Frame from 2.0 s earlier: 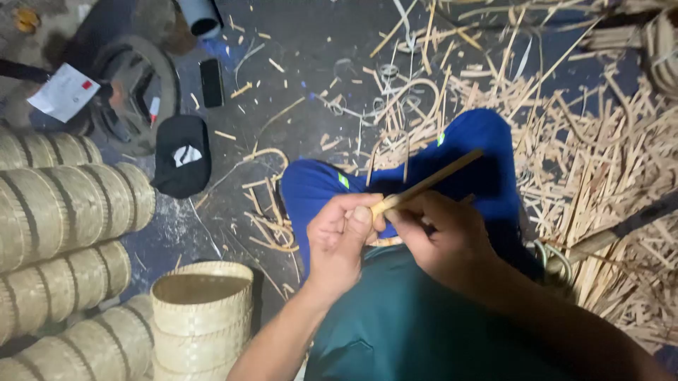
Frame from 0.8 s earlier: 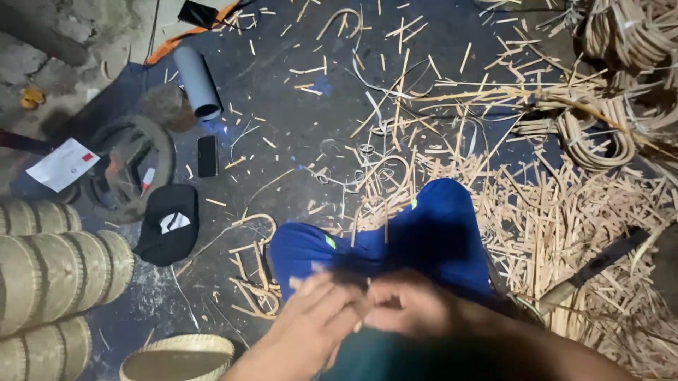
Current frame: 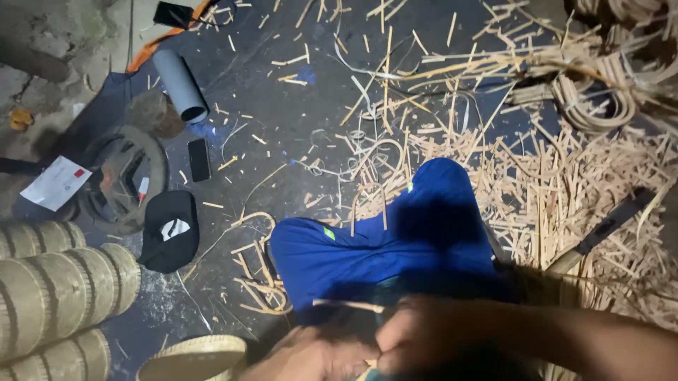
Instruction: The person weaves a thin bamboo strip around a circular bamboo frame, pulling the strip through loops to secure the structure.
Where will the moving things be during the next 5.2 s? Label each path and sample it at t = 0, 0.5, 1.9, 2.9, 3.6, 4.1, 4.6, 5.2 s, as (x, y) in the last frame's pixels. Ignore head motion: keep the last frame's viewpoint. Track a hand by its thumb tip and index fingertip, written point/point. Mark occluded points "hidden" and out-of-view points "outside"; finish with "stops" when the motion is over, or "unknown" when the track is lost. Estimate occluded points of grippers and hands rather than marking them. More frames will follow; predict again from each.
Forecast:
U-shaped bamboo frame with wrapped binding: (369, 309) (375, 287) (334, 214) (300, 239) (285, 285) (294, 287) (330, 226) (320, 210)
left hand: (360, 365)/(377, 357) (340, 353)/(361, 316) (351, 246)/(333, 219) (294, 220)/(296, 201) (272, 271)/(288, 284) (288, 267)/(300, 270) (317, 228)/(318, 224) (313, 216)/(310, 200)
right hand: (390, 376)/(409, 358) (384, 349)/(402, 336) (362, 248)/(350, 260) (331, 255)/(329, 243) (301, 308)/(307, 308) (313, 298)/(322, 300) (454, 235)/(462, 246) (522, 308)/(530, 298)

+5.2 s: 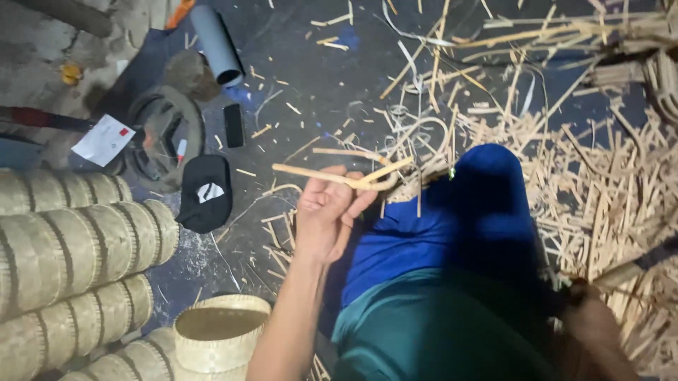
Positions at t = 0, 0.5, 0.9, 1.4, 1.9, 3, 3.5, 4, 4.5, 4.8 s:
U-shaped bamboo frame with wrapped binding: (355, 182) (341, 190) (354, 184) (345, 188) (350, 201) (278, 239) (282, 246) stops
large metal scissors: (556, 284) (565, 285) (572, 285) (581, 286) (412, 247) (552, 241) (549, 252) (544, 268) (536, 295) (536, 295)
long thin bamboo strip: (514, 40) (514, 40) (514, 40) (514, 40) (514, 40) (514, 40) (528, 46) (398, 200) (414, 229) (385, 225)
left hand: (344, 187)/(342, 170) (342, 192)/(338, 177) (347, 189)/(344, 175) (346, 192)/(339, 177) (358, 208)/(349, 193) (283, 241)/(279, 242) (325, 223)/(320, 220) (388, 184)/(396, 178) (325, 159)/(326, 153) (370, 187)/(375, 186)
right hand: (565, 301)/(574, 292) (528, 298)/(541, 296) (543, 307)/(563, 308) (557, 293)/(601, 285) (427, 262)/(459, 224) (558, 266)/(581, 264) (505, 75)/(515, 54) (464, 216)/(458, 207) (625, 265)/(613, 258) (525, 219)/(530, 181)

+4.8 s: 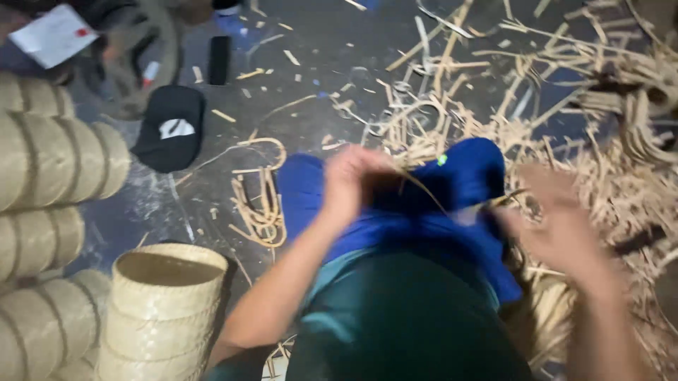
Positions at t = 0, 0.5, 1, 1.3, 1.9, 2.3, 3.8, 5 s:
long thin bamboo strip: (429, 194) (499, 202) (525, 176) (548, 167) (557, 181) (479, 222) (541, 259) (579, 141)
U-shaped bamboo frame: (415, 114) (418, 119) (421, 119) (422, 111) (365, 119) (331, 124) stops
U-shaped bamboo frame: hidden hidden hidden hidden hidden (418, 117) (425, 124) (406, 194)
left hand: (373, 161)/(378, 161) (407, 188)/(402, 177) (386, 177)/(392, 173) (395, 180)/(396, 168) (385, 160)/(389, 156) (413, 158)/(421, 151) (376, 130)/(373, 112) (408, 198)/(411, 182)
right hand: (513, 218)/(525, 183) (493, 233)/(494, 222) (493, 192)/(485, 196) (476, 156)/(462, 170) (505, 211)/(501, 201) (461, 239)/(460, 238) (453, 196)/(455, 197) (439, 199)/(429, 190)

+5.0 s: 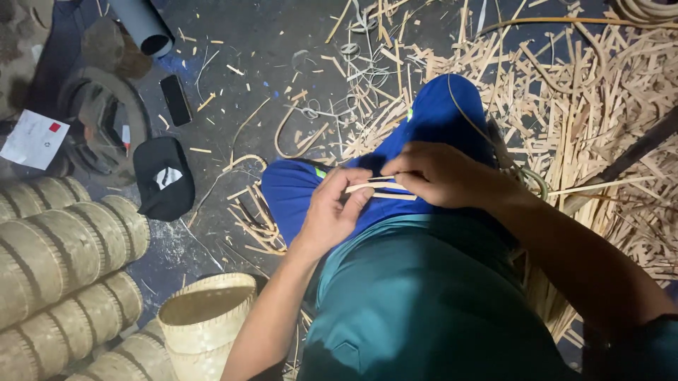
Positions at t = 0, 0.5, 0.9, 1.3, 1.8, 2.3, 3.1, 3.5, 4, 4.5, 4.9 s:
long thin bamboo strip: (456, 106) (451, 105) (440, 167) (409, 192) (411, 230) (414, 230) (462, 179) (401, 204) (440, 210) (451, 184) (432, 153)
U-shaped bamboo frame: (366, 187) (365, 189) (366, 181) (369, 182) (372, 187) (368, 192) (377, 190) (373, 185) (381, 199) (389, 204) (382, 199)
left hand: (369, 191)/(366, 174) (366, 192)/(363, 184) (363, 183)/(360, 180) (365, 186)/(362, 182) (369, 189)/(366, 186) (373, 193)/(371, 189) (365, 190)/(366, 189) (365, 185)/(366, 185) (376, 202)/(375, 201) (383, 209)/(383, 201) (373, 200)/(373, 197)
right hand: (401, 180)/(389, 175) (398, 181)/(382, 183) (434, 180)/(435, 169) (400, 187)/(402, 197) (395, 214)/(394, 223) (393, 207)/(382, 201) (453, 153)/(479, 163) (412, 195)/(414, 187) (380, 186)/(382, 183) (381, 195)/(397, 209) (449, 176)/(462, 180)

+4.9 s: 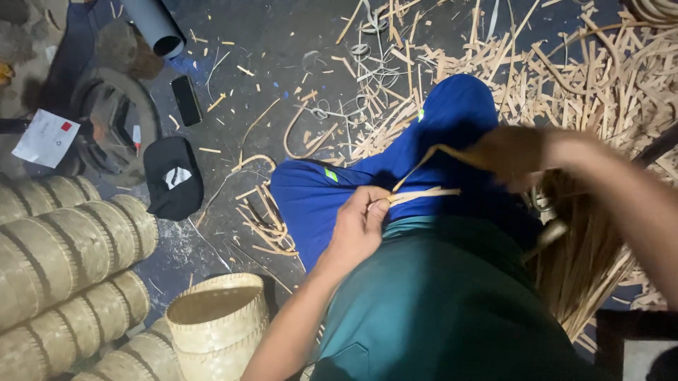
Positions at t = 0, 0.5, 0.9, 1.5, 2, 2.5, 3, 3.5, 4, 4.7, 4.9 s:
long thin bamboo strip: (445, 150) (462, 105) (464, 82) (463, 75) (438, 207) (452, 248) (440, 250) (446, 252) (460, 223) (442, 245) (475, 207)
U-shaped bamboo frame: (394, 198) (395, 203) (362, 166) (391, 175) (387, 175) (387, 173) (391, 177) (399, 176) (399, 182) (401, 193) (414, 193)
left hand: (384, 199)/(385, 196) (394, 190)/(398, 190) (345, 174)/(347, 171) (383, 177)/(384, 176) (379, 177)/(380, 176) (379, 174)/(380, 173) (382, 179)/(383, 176) (391, 179)/(392, 177) (388, 176)/(390, 176) (401, 189)/(401, 188) (407, 197)/(402, 197)
right hand: (463, 173)/(477, 177) (412, 216)/(403, 201) (401, 213)/(394, 199) (411, 216)/(405, 189) (450, 223)/(461, 219) (532, 235)/(526, 242) (403, 215)/(389, 195) (411, 212)/(401, 189) (405, 186)/(399, 181) (415, 196)/(405, 184) (412, 185)/(408, 179)

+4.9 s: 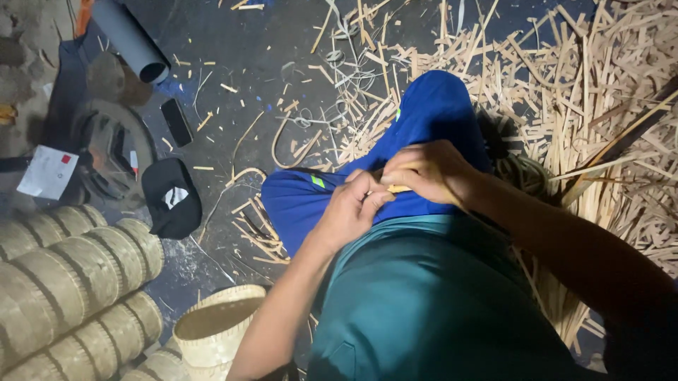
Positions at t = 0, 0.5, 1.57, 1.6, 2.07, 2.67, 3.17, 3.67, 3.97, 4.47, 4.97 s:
long thin bamboo strip: (453, 198) (435, 148) (474, 174) (485, 171) (486, 169) (406, 205) (421, 112) (416, 115) (420, 125) (440, 166) (467, 222)
U-shaped bamboo frame: (394, 188) (395, 188) (382, 169) (382, 168) (378, 168) (374, 164) (380, 185) (391, 181) (397, 186) (393, 180) (389, 174)
left hand: (387, 194)/(382, 193) (383, 194)/(382, 186) (373, 173)/(374, 168) (373, 173)/(374, 168) (367, 171)/(372, 166) (362, 166)/(368, 163) (386, 184)/(388, 180) (383, 184)/(375, 181) (386, 190)/(390, 180) (383, 187)/(384, 180) (378, 179)/(383, 175)
right hand: (391, 181)/(387, 176) (381, 175)/(388, 189) (500, 177)/(463, 138) (517, 181)/(474, 146) (600, 149)/(579, 140) (399, 194)/(390, 183) (392, 176)/(383, 175) (385, 165)/(390, 173) (392, 177)/(398, 189) (453, 176)/(461, 178) (513, 204)/(504, 204)

